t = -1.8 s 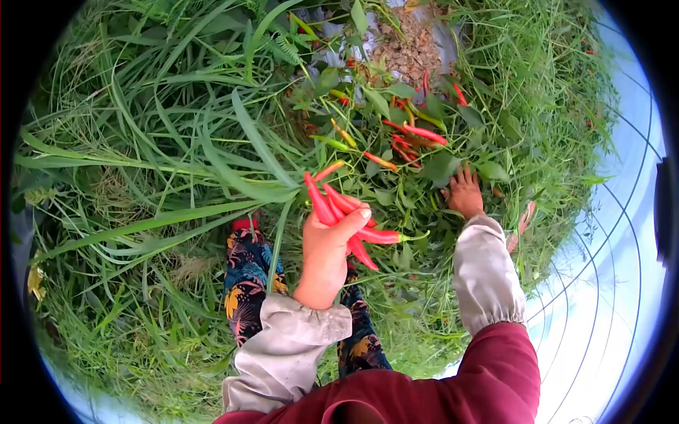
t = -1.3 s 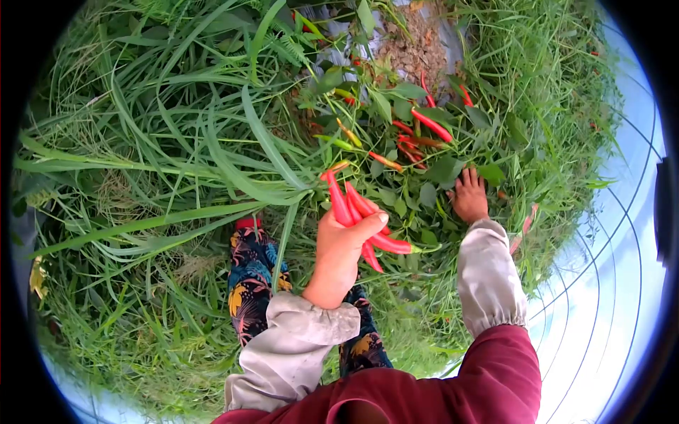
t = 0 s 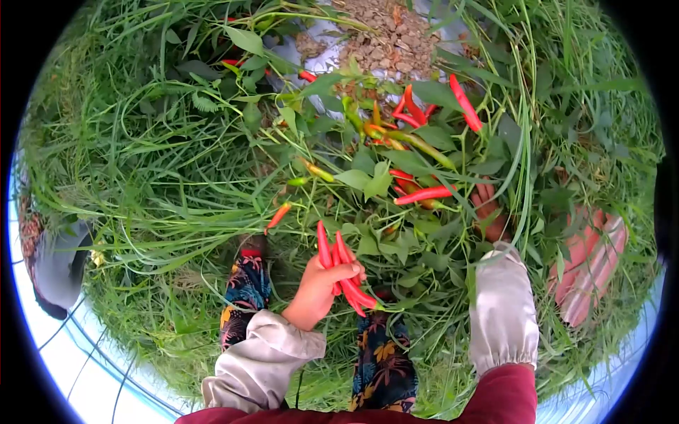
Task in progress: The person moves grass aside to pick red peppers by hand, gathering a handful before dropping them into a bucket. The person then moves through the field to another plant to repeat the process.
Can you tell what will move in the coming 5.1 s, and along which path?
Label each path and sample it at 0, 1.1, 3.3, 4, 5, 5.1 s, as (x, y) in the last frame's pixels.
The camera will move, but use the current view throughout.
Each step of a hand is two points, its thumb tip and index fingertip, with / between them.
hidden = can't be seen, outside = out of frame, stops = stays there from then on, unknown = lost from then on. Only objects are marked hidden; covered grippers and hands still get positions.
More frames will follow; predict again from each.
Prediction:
bunch of red chili peppers: (344, 271) (364, 244) hidden hidden hidden hidden
bunch of red chili peppers: hidden hidden hidden hidden (264, 232) (246, 230)
left hand: (356, 268)/(353, 257) (393, 250)/(389, 237) (370, 289)/(374, 270) (294, 258)/(308, 243) (263, 230)/(276, 210) (253, 223)/(274, 208)
right hand: (477, 203)/(474, 189) (465, 197)/(466, 182) (469, 213)/(470, 187) (407, 237)/(401, 195) (282, 280)/(287, 256) (259, 282)/(262, 246)

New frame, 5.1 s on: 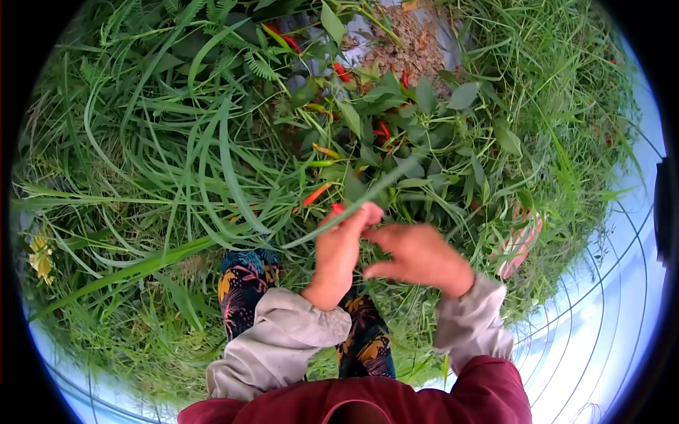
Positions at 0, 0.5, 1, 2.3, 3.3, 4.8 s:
bunch of red chili peppers: (339, 213) (351, 238) (357, 237) (368, 234) (326, 209) (354, 220)
left hand: (365, 209)/(363, 195) (358, 217)/(358, 197) (365, 217)/(372, 201) (380, 213)/(381, 204) (351, 195)/(339, 178) (370, 204)/(367, 196)
right hand: (377, 254)/(377, 227) (407, 124)/(416, 111) (436, 168)/(441, 152) (411, 134)/(420, 127) (378, 250)/(375, 220) (414, 134)/(416, 137)

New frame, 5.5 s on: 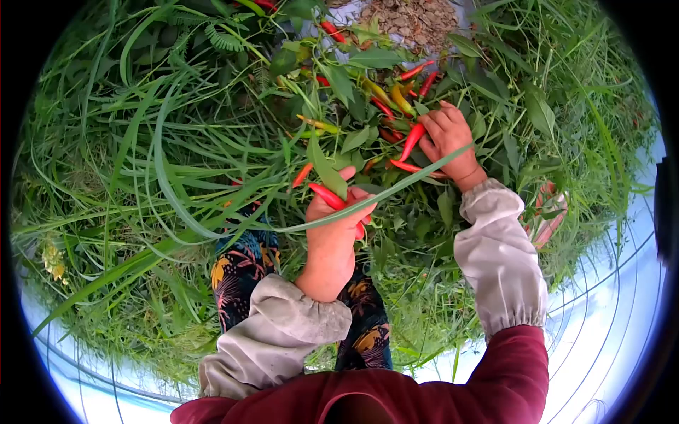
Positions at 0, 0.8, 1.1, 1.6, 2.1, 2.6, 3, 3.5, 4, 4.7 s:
bunch of red chili peppers: (337, 205) (347, 200) (341, 218) (347, 221) (352, 224) (345, 220) (351, 220) (356, 224) (376, 218) (347, 223)
left hand: (373, 200)/(353, 173) (398, 217)/(370, 179) (342, 178)/(341, 178) (353, 180)/(350, 181) (358, 187)/(356, 187) (349, 181)/(350, 182) (357, 183)/(355, 183) (363, 189)/(361, 186) (402, 216)/(390, 187) (354, 187)/(349, 187)
right hand: (427, 133)/(424, 116) (369, 215)/(372, 193) (434, 110)/(431, 106) (437, 103)/(441, 105) (411, 15)/(413, 14) (433, 150)/(427, 144) (410, 107)/(416, 105) (402, 124)/(413, 115) (401, 210)/(399, 194) (381, 120)/(384, 124)

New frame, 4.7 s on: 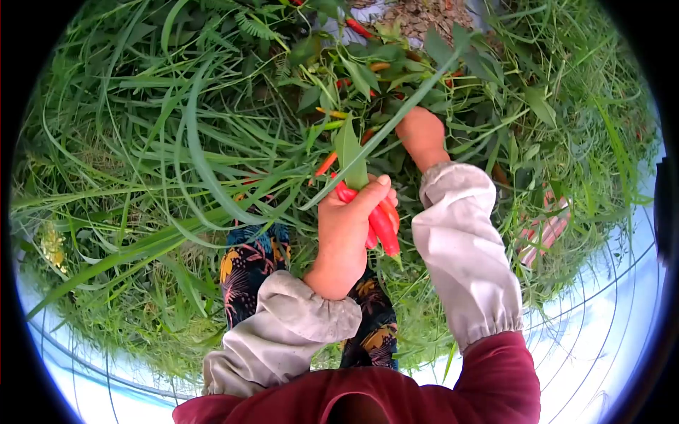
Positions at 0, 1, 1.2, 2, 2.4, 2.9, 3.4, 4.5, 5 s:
bunch of red chili peppers: (376, 217) (371, 214) (372, 214) (356, 219) (365, 259) (360, 254) (363, 237) (330, 187) (327, 187)
left hand: (385, 182)/(379, 182) (383, 182)/(379, 180) (382, 183)/(380, 184) (361, 183)/(357, 182) (396, 245)/(392, 237) (383, 255)/(381, 241) (384, 247)/(384, 232) (335, 174)/(346, 155) (338, 178)/(337, 159)
right hand: (401, 121)/(403, 125) (400, 89)/(403, 87) (393, 87)/(398, 84) (376, 198)/(382, 194) (401, 285)/(399, 275) (381, 329)/(387, 318) (395, 256)/(413, 245) (350, 88)/(354, 88) (347, 78)/(351, 74)

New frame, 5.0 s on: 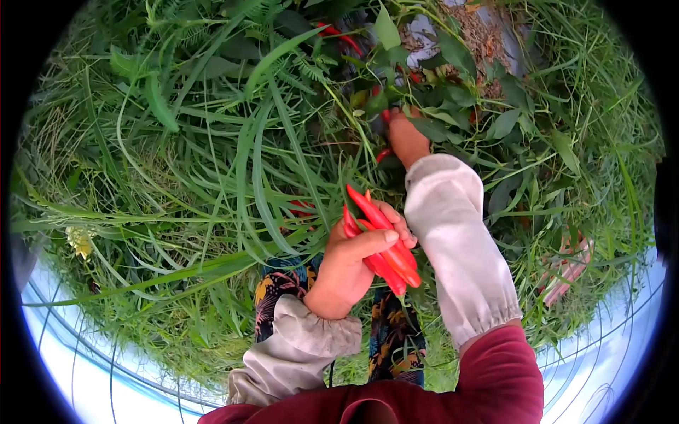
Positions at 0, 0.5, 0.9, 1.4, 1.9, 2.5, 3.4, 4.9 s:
bunch of red chili peppers: (383, 241) (376, 226) (334, 210) (314, 202) (329, 215) (341, 213) (329, 213) (306, 208)
left hand: (393, 234)/(392, 217) (392, 211)/(377, 185) (338, 191)/(326, 179) (322, 183)/(323, 175) (328, 194)/(320, 181) (338, 207)/(339, 175) (325, 209)/(328, 169) (283, 212)/(310, 156)
right hand: (393, 123)/(397, 119) (423, 225)/(426, 206) (342, 36)/(341, 33) (327, 32)/(331, 29) (255, 94)/(266, 86) (351, 51)/(342, 49) (291, 77)/(294, 73) outside

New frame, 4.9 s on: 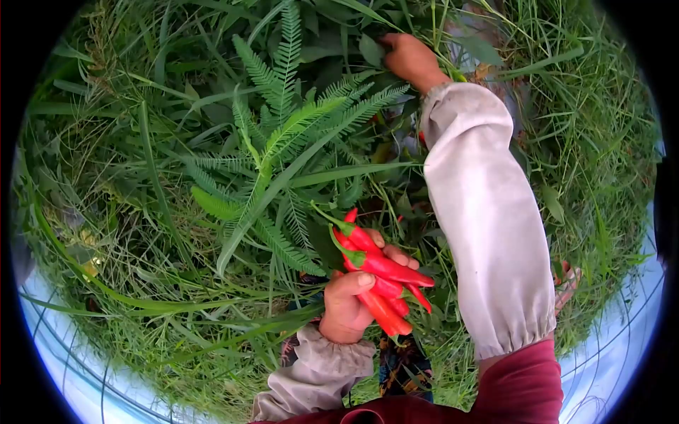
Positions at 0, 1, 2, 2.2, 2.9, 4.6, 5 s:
bunch of red chili peppers: (379, 277) (422, 348) outside outside hidden hidden hidden
left hand: (365, 281)/(377, 238) (422, 362)/(434, 331) outside outside/(568, 422) (408, 416)/(403, 417) (522, 416)/(517, 404) (562, 409)/(562, 397)
right hand: (383, 51)/(378, 45) (489, 333)/(486, 333) outside outside outside outside (375, 423)/(371, 421)

